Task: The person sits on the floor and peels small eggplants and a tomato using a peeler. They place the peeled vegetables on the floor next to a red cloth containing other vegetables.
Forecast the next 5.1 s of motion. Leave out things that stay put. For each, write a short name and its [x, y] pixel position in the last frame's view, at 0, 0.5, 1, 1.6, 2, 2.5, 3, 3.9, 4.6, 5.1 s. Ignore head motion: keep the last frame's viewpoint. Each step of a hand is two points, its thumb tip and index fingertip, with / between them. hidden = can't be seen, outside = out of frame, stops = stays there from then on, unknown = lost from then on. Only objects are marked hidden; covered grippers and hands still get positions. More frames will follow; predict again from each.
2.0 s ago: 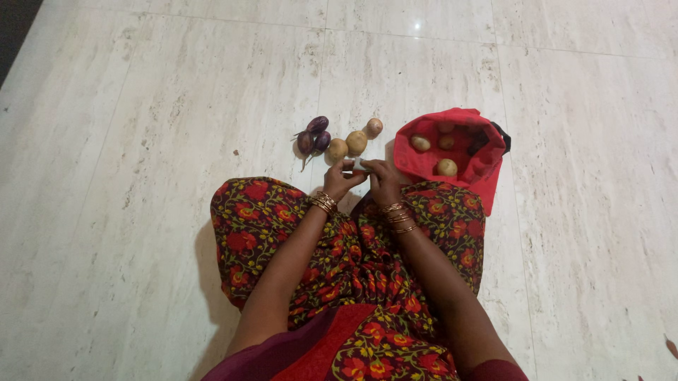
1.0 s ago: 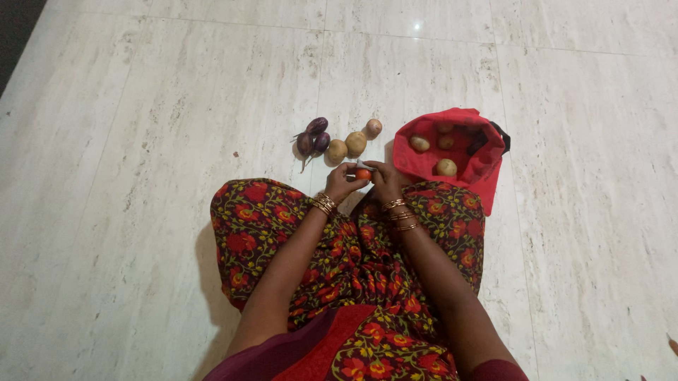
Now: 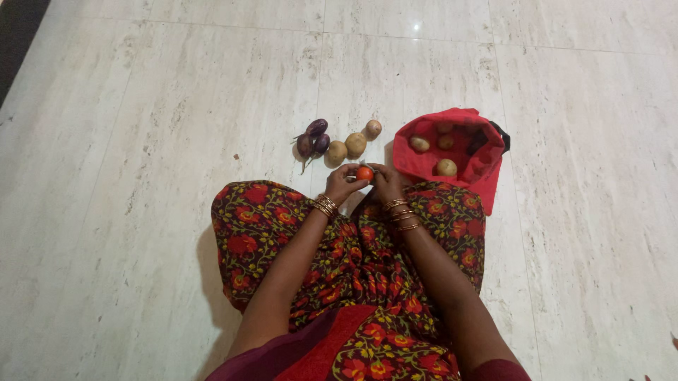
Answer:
small grey cloth: [364, 164] [353, 168] [366, 162] [357, 164] [365, 161] [356, 163] [356, 167] [352, 173] [364, 159] [355, 163]
right hand: [374, 171]/[366, 164] [365, 180]/[356, 170] [374, 174]/[368, 159] [375, 174]/[364, 161] [369, 172]/[366, 159] [373, 173]/[365, 163] [369, 177]/[361, 166] [364, 186]/[355, 174] [373, 175]/[368, 160] [369, 177]/[360, 165]

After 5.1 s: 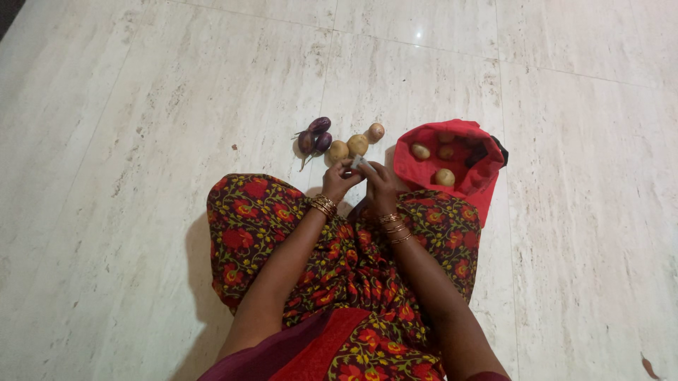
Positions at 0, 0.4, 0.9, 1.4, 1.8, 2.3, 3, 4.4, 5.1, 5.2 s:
small red tomato: [361, 169] [362, 171] [340, 177] [334, 176] [333, 178] [330, 178] hidden [332, 183] stops
small grey cloth: [358, 163] [367, 169] [375, 175] [373, 176] [374, 174] [377, 171] [468, 166] [466, 164] [462, 155] [457, 155]
round yellow-brown potato: [445, 178] [445, 178] [445, 178] [445, 178] [445, 178] [445, 178] [445, 178] hidden [421, 156] [411, 154]
left hand: [360, 175]/[356, 162] [364, 179]/[359, 163] [343, 185]/[336, 172] [335, 181]/[326, 168] [336, 184]/[325, 170] [334, 185]/[323, 170] [357, 177]/[353, 166] [443, 180]/[435, 182] [412, 152]/[417, 156] [401, 149]/[408, 154]
right hand: [370, 178]/[363, 165] [374, 176]/[368, 164] [380, 176]/[377, 167] [379, 178]/[375, 169] [379, 176]/[376, 166] [384, 174]/[380, 164] [472, 174]/[479, 162] [471, 169]/[476, 160] [468, 163]/[472, 151] [461, 161]/[465, 149]

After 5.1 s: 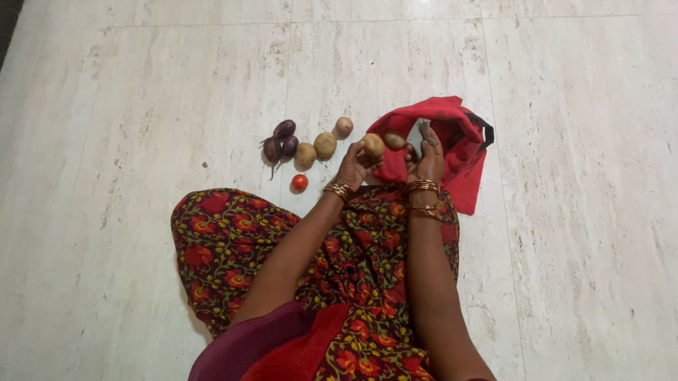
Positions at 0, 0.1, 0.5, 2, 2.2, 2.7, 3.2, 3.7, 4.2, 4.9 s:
small grey cloth: [418, 135] [412, 137] [387, 142] [349, 165] [341, 166] [338, 159] [336, 160] [337, 164] [346, 162] [348, 158]
round yellow-brown potato: [372, 145] [358, 145] [311, 151] [331, 199] [331, 199] [318, 178] [325, 182] [335, 194] [328, 193] [318, 180]
left hand: [360, 142]/[373, 144] [345, 142]/[360, 144] [303, 149]/[313, 143] [331, 218]/[336, 188] [332, 218]/[335, 186] [325, 194]/[318, 164] [331, 198]/[323, 168] [337, 212]/[335, 180] [331, 213]/[331, 180] [326, 197]/[316, 167]
right hand: [425, 143]/[429, 129] [415, 143]/[420, 128] [385, 152]/[390, 137] [363, 159]/[352, 155] [363, 160]/[344, 164] [343, 172]/[339, 171] [344, 168]/[339, 168] [349, 163]/[340, 167] [354, 159]/[347, 158] [352, 162]/[351, 153]

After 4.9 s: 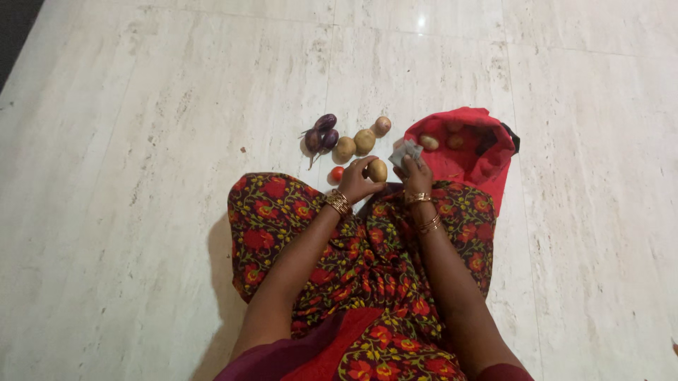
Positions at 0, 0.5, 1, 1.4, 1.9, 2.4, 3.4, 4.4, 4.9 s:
small grey cloth: [405, 153] [367, 167] [377, 158] [365, 166] [373, 161] [377, 163] [366, 165] [357, 173] [368, 165]
round yellow-brown potato: [377, 170] [363, 155] [372, 166] [360, 156] [364, 160] [371, 174] [360, 166] [356, 163] [359, 167]
left hand: [384, 186]/[376, 158] [370, 163]/[356, 142] [380, 179]/[372, 153] [367, 166]/[359, 148] [373, 174]/[362, 152] [381, 185]/[371, 158] [373, 177]/[359, 157] [369, 178]/[352, 154] [372, 180]/[358, 159]
right hand: [408, 157]/[407, 150] [378, 172]/[369, 158] [387, 171]/[382, 156] [377, 176]/[368, 161] [385, 172]/[379, 158] [384, 170]/[379, 157] [380, 176]/[373, 162] [369, 181]/[361, 170] [378, 173]/[372, 161]

